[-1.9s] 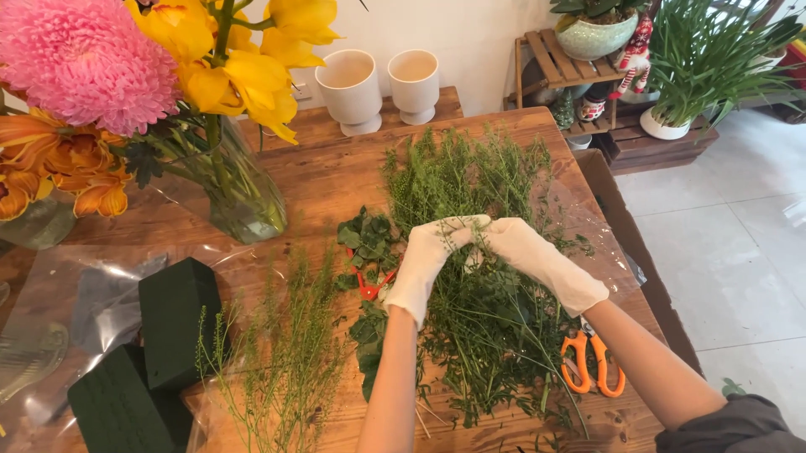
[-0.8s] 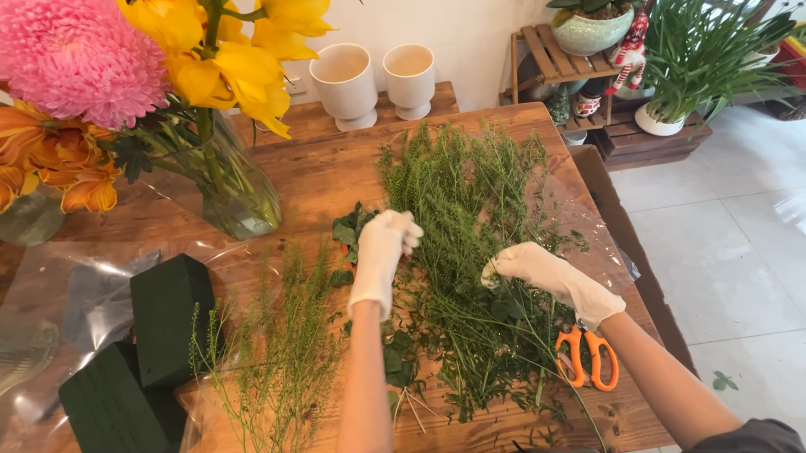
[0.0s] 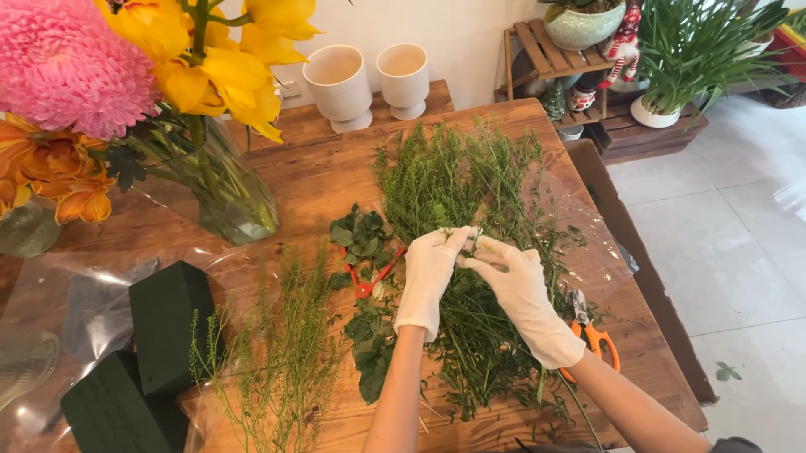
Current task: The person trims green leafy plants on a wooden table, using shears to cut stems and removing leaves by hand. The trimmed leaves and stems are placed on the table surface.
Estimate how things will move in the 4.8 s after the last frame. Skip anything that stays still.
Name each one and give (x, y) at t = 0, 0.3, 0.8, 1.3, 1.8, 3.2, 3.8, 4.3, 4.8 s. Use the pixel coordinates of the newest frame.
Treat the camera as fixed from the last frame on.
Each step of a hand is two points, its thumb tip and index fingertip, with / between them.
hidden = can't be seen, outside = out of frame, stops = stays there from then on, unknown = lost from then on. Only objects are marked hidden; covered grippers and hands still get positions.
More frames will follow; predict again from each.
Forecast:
left hand: (464, 234)/(465, 242) (477, 230)/(471, 229) (475, 224)/(474, 226) (471, 227)/(474, 230) (467, 214)/(475, 219) (410, 226)/(402, 217) (408, 211)/(410, 222) (472, 259)/(472, 268) (483, 271)/(481, 249)
right hand: (464, 259)/(475, 242) (461, 249)/(464, 240) (459, 260)/(468, 260) (475, 272)/(480, 273) (486, 284)/(499, 253) (497, 285)/(501, 284) (502, 289)/(505, 287) stops

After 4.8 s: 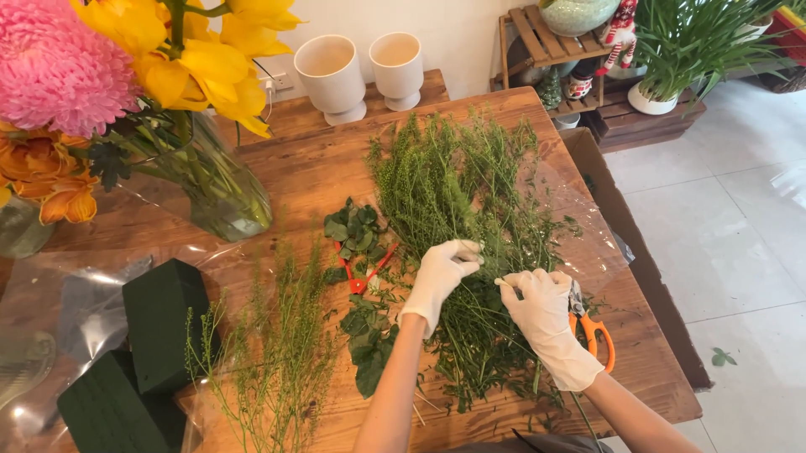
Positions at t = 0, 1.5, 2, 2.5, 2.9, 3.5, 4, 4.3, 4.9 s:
branching green stem with seed pods: (482, 269) (486, 274) (485, 281) (482, 282) (491, 273) (481, 261) (481, 251) (486, 249) (493, 228)
left hand: (481, 270)/(479, 247) (474, 259)/(479, 265) (475, 268)/(475, 275) (479, 260)/(465, 251) (485, 239)/(462, 253) (480, 248)/(477, 270) (468, 239)/(465, 262) (468, 215)/(459, 237) (493, 240)/(488, 240)
right hand: (502, 286)/(506, 283) (501, 287)/(506, 289) (501, 293)/(507, 295) (497, 290)/(502, 288) (507, 287)/(512, 284) (482, 267)/(490, 262) (502, 280)/(511, 257) (529, 300)/(512, 328) (531, 289)/(496, 278)

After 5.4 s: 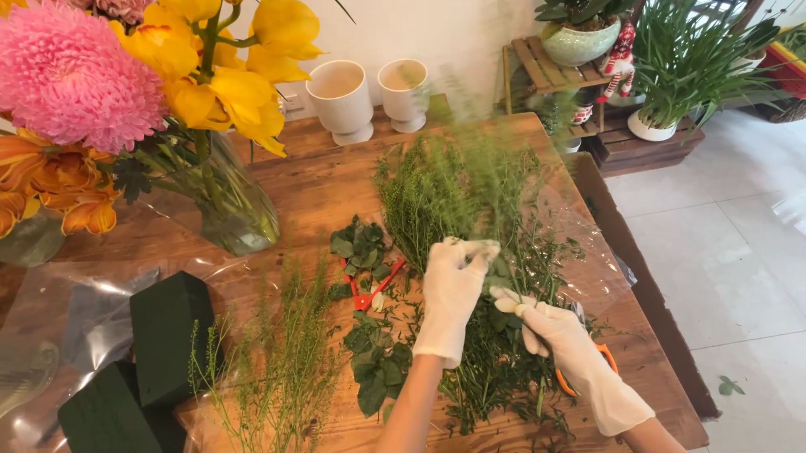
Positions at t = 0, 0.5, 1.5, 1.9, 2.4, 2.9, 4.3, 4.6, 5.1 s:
branching green stem with seed pods: (494, 245) (496, 245) (466, 259) (476, 251) (469, 253) (474, 253) (523, 241) (525, 252) (505, 259)
left hand: (493, 252)/(494, 253) (458, 253)/(470, 264) (441, 240)/(447, 243) (419, 272)/(424, 292) (479, 263)/(473, 286) (476, 272)/(485, 282) (414, 257)/(413, 254) (449, 267)/(455, 259) (484, 259)/(461, 281)
right hand: (521, 306)/(508, 323) (531, 314)/(522, 341) (519, 320)/(507, 346) (521, 312)/(504, 316) (506, 309)/(491, 314) (514, 309)/(499, 304) (556, 304)/(528, 333) (552, 321)/(553, 354) (547, 324)/(548, 363)

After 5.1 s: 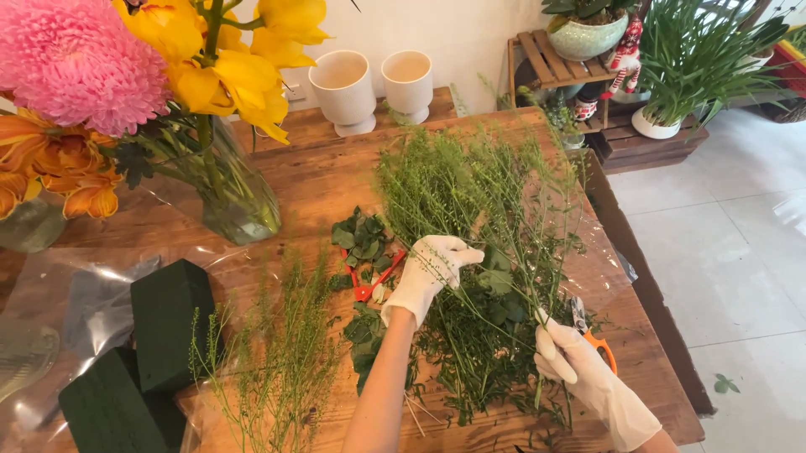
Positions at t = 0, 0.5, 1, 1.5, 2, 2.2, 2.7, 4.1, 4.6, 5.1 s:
branching green stem with seed pods: (506, 252) (518, 246) (514, 261) (500, 263) (488, 262) (491, 263) (513, 241) (521, 240) (516, 242) (531, 242)
left hand: (485, 251)/(462, 273) (454, 264)/(462, 279) (470, 262)/(481, 272) (433, 271)/(449, 266) (500, 273)/(489, 265) (493, 266)/(496, 260) (425, 251)/(425, 262) (462, 223)/(457, 202) (454, 224)/(456, 240) (335, 209)/(344, 206)
right hand: (546, 317)/(546, 356) (558, 323)/(578, 352) (550, 329)/(572, 357) (541, 331)/(562, 358) (525, 340)/(547, 367) (525, 340)/(547, 367) (548, 309)/(550, 349) (552, 302)/(538, 326) (551, 310)/(538, 334) (568, 312)/(553, 343)

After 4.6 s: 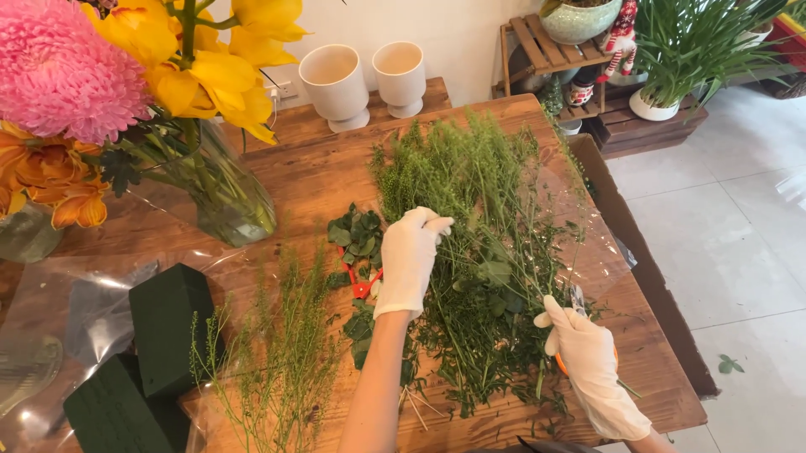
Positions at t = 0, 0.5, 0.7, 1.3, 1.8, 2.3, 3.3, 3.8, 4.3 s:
branching green stem with seed pods: (510, 233) (526, 233) (510, 246) (496, 265) (492, 266) (498, 265) (499, 261) (508, 267) (506, 285)
left hand: (446, 218)/(449, 235) (323, 208)/(332, 205) (455, 267)/(468, 262) (476, 241)/(485, 250) (496, 247)/(488, 239) (452, 240)/(452, 224) (423, 223)/(426, 231) (353, 229)/(352, 212) (457, 265)/(474, 265)
right hand: (548, 301)/(536, 324) (566, 302)/(552, 333) (561, 309)/(545, 342) (539, 325)/(529, 366) (534, 327)/(529, 370) (549, 335)/(535, 375) (561, 341)/(550, 379) (574, 328)/(567, 360) (566, 343)/(575, 379)

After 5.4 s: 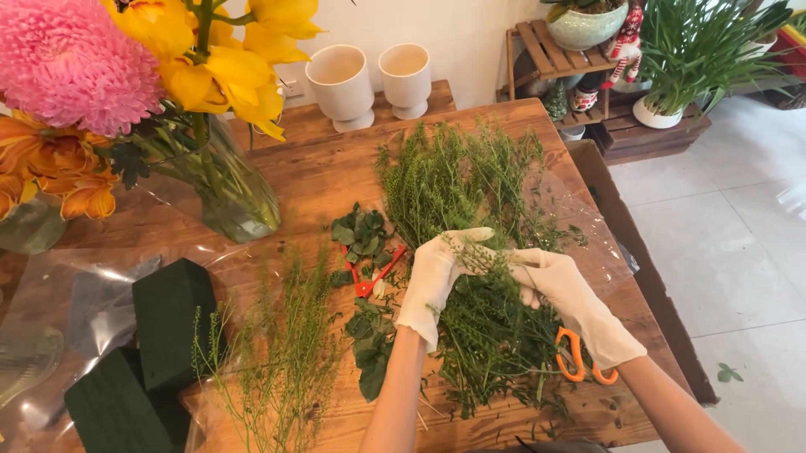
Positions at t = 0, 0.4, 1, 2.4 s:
left hand: (469, 235)/(484, 228) (464, 228)/(483, 229) (462, 224)/(471, 230) (421, 250)/(424, 233)
right hand: (510, 270)/(508, 255) (490, 260)/(480, 264) (471, 257)/(465, 264) (534, 368)/(521, 368)

